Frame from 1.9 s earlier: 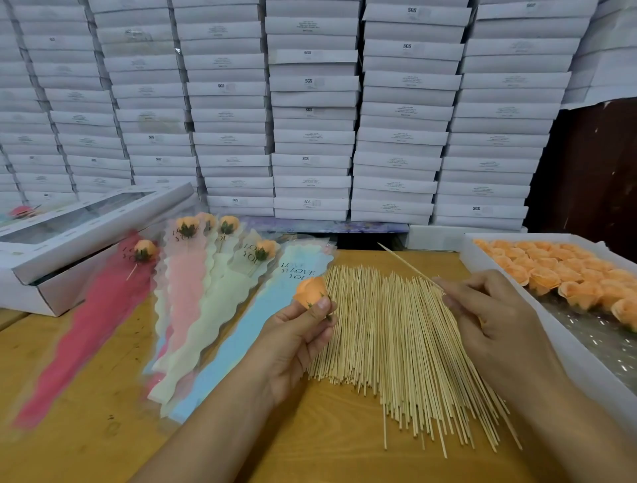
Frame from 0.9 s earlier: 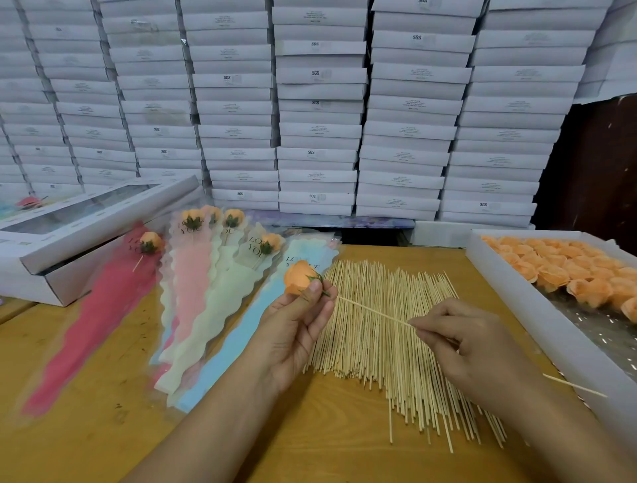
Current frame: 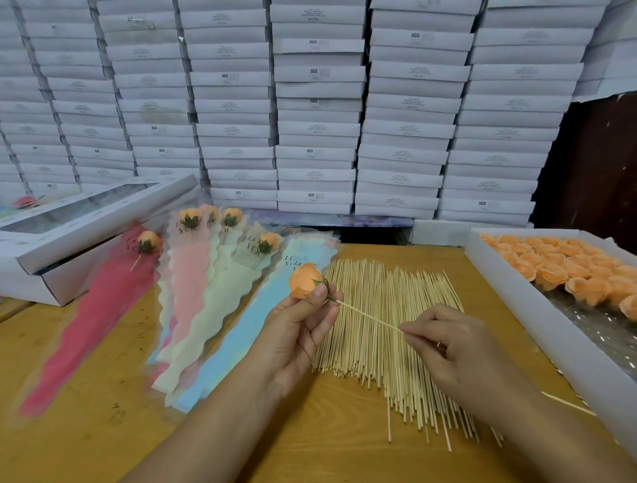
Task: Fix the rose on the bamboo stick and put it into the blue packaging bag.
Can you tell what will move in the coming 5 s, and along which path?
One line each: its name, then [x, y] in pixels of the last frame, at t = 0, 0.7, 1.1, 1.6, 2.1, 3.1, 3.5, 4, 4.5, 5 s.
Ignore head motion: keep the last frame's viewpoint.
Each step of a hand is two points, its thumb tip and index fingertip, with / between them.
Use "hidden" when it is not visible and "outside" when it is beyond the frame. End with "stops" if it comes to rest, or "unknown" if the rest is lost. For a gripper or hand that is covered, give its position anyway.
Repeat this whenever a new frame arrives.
orange rose head: [306, 281] [300, 282] [302, 283] [305, 286] [307, 286] [286, 279] [304, 286] [370, 211] [386, 201] [385, 202]
bamboo stick: [434, 342] [433, 345] [433, 343] [430, 337] [428, 341] [427, 332] [410, 389] [434, 341] [444, 342] [441, 341]
blue packaging bag: [252, 319] [252, 319] [252, 319] [252, 319] [252, 319] [252, 319] [252, 319] [252, 319] [276, 293] [274, 298]
left hand: [327, 293]/[337, 288] [316, 281]/[328, 282] [315, 280]/[328, 282] [318, 284]/[334, 288] [320, 286]/[337, 293] [300, 276]/[313, 280] [315, 280]/[332, 292] [295, 298]/[299, 306] [254, 317]/[263, 323] [246, 312]/[253, 317]
right hand: [406, 338]/[391, 327] [402, 342]/[395, 333] [402, 339]/[406, 345] [409, 332]/[406, 340] [410, 329]/[409, 350] [426, 334]/[440, 363] [438, 424]/[434, 434] [437, 367]/[425, 365] [440, 356]/[427, 351] [437, 354]/[423, 349]

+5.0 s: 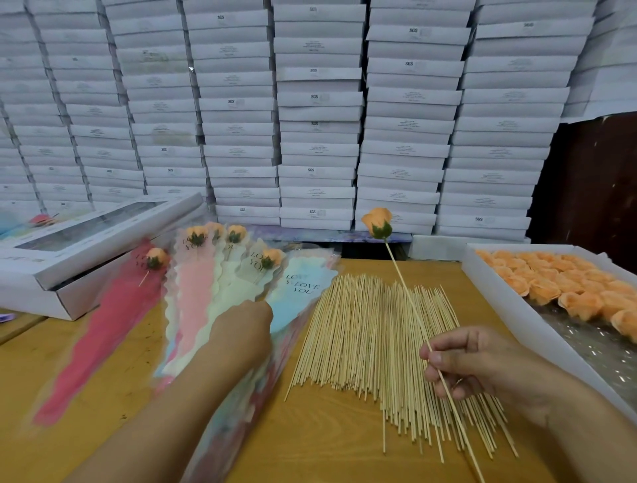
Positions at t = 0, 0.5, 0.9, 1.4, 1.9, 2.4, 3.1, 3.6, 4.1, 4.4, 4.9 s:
orange rose head: [378, 222] [376, 222] [383, 233] [368, 262] [384, 225] [380, 227] [391, 223] [422, 207] [474, 147] [475, 117] [444, 153]
bamboo stick: [432, 355] [433, 353] [424, 363] [424, 374] [432, 355] [421, 357] [418, 359] [432, 342] [454, 263] [443, 237] [422, 268]
blue packaging bag: [275, 313] [287, 307] [370, 361] [402, 393] [414, 415] [397, 410] [380, 429] [358, 440] [349, 448] stops
left hand: [248, 326]/[255, 331] [276, 314]/[276, 325] [389, 391]/[382, 402] [460, 438]/[440, 470] [355, 313]/[359, 363] [361, 320]/[360, 310] [367, 334]/[378, 342] [382, 358]/[380, 351] [392, 372]/[383, 356] [390, 368]/[378, 350] [383, 358]/[373, 346]
right hand: [428, 366]/[417, 362] [429, 363]/[417, 359] [415, 364]/[400, 357] [414, 375]/[405, 373] [422, 351]/[408, 344] [415, 361]/[399, 352] [409, 356]/[398, 351] [427, 338]/[414, 330] [444, 266]/[440, 262] [434, 241]/[430, 239] [414, 270]/[410, 267]

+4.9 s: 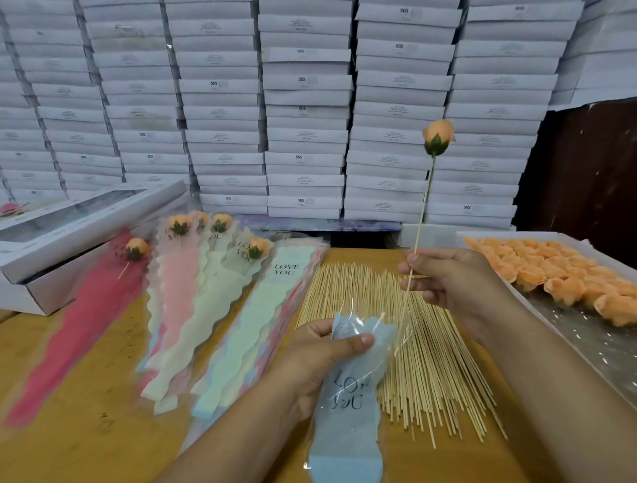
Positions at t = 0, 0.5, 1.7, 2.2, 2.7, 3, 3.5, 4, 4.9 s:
orange rose head: [438, 136] [413, 151] [380, 186] [418, 218] [410, 240] [382, 253] [385, 266] [387, 279] [384, 293]
bamboo stick: [414, 255] [392, 271] [377, 324] [394, 351] [394, 373] [386, 383] [384, 392] [381, 400] [384, 406]
blue packaging bag: [346, 438] [358, 433] [373, 442] [380, 452] [383, 455] [380, 446] stops
left hand: [376, 347]/[365, 335] [361, 323]/[367, 330] [386, 360]/[388, 351] [399, 373]/[390, 365] [403, 374]/[398, 362] [392, 363]/[389, 352] [393, 360]/[392, 353] stops
right hand: [406, 257]/[402, 254] [379, 281]/[377, 282] [366, 301]/[362, 305] [399, 286]/[389, 292] [392, 287]/[379, 299] [374, 306]/[363, 321] [377, 306]/[369, 319] [374, 307]/[367, 322] [391, 287]/[383, 274]

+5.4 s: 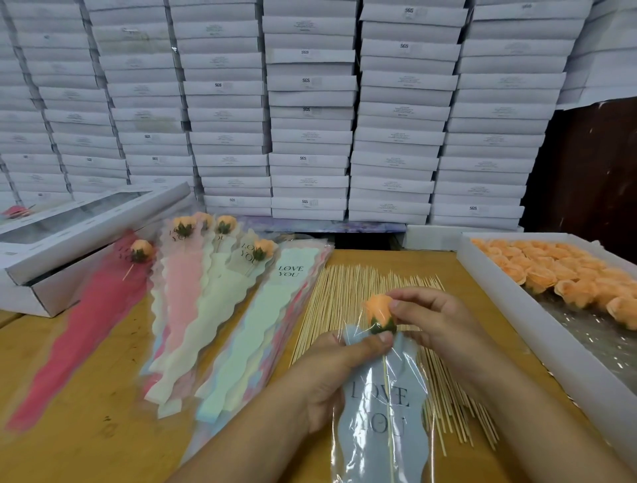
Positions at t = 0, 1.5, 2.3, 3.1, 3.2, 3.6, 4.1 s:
orange rose head: [380, 313] [343, 306] [374, 239] [310, 152] [268, 138] [136, 202] [147, 231]
bamboo stick: [388, 418] [375, 399] [387, 361] [305, 282] [260, 267] [121, 296] [122, 307]
blue packaging bag: [383, 448] [382, 422] [387, 366] [306, 292] [260, 277] [121, 300] [119, 308]
left hand: [394, 345]/[389, 345] [349, 289]/[362, 298] [398, 348]/[398, 350] [313, 298]/[318, 298] [268, 276]/[271, 273] [130, 302]/[122, 304] [133, 307]/[101, 302]
right hand: [387, 304]/[379, 294] [355, 370]/[351, 362] [378, 319]/[371, 317] [426, 282]/[405, 290] stops

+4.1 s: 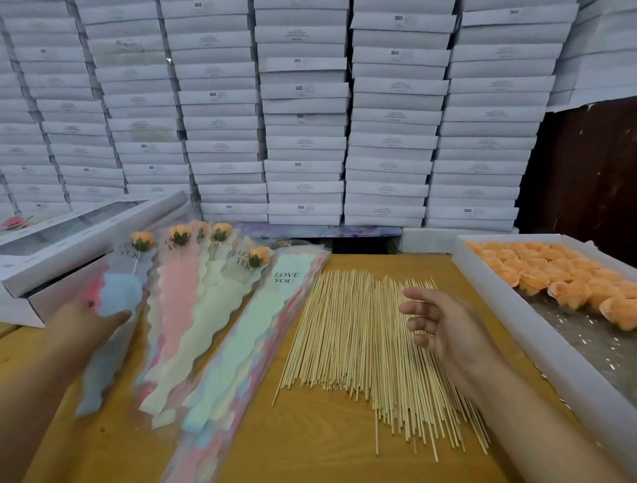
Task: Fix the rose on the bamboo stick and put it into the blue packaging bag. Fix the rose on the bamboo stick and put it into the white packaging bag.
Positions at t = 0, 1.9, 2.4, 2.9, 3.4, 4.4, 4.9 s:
orange rose head: [620, 313] [620, 313] [615, 301] [611, 290] [383, 336] [336, 317] [312, 304]
left hand: [129, 317]/[97, 312] [369, 360]/[369, 337] [369, 360]/[369, 337] [370, 360]/[368, 336] [377, 354]/[359, 308] [349, 320]/[345, 317] [325, 306]/[323, 306]
right hand: [414, 290]/[399, 291] [597, 279]/[602, 263] unknown

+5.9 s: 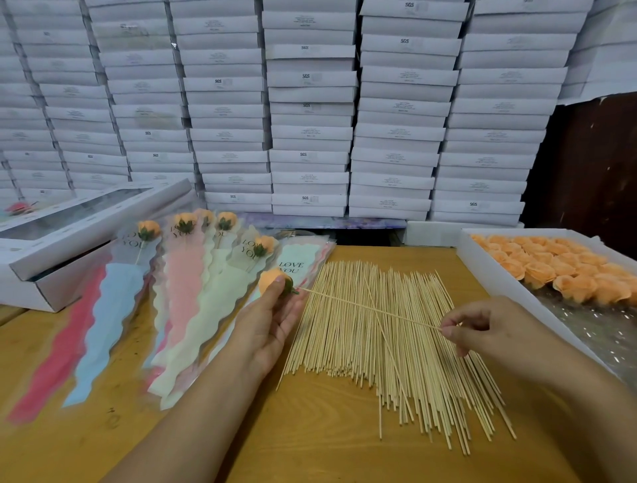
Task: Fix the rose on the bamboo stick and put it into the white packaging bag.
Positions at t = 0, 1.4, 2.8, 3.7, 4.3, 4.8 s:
right hand: [438, 326]/[435, 330] [441, 330]/[437, 335] [441, 330]/[436, 333] [441, 330]/[436, 335] [432, 331]/[435, 333] [434, 329]/[438, 347]

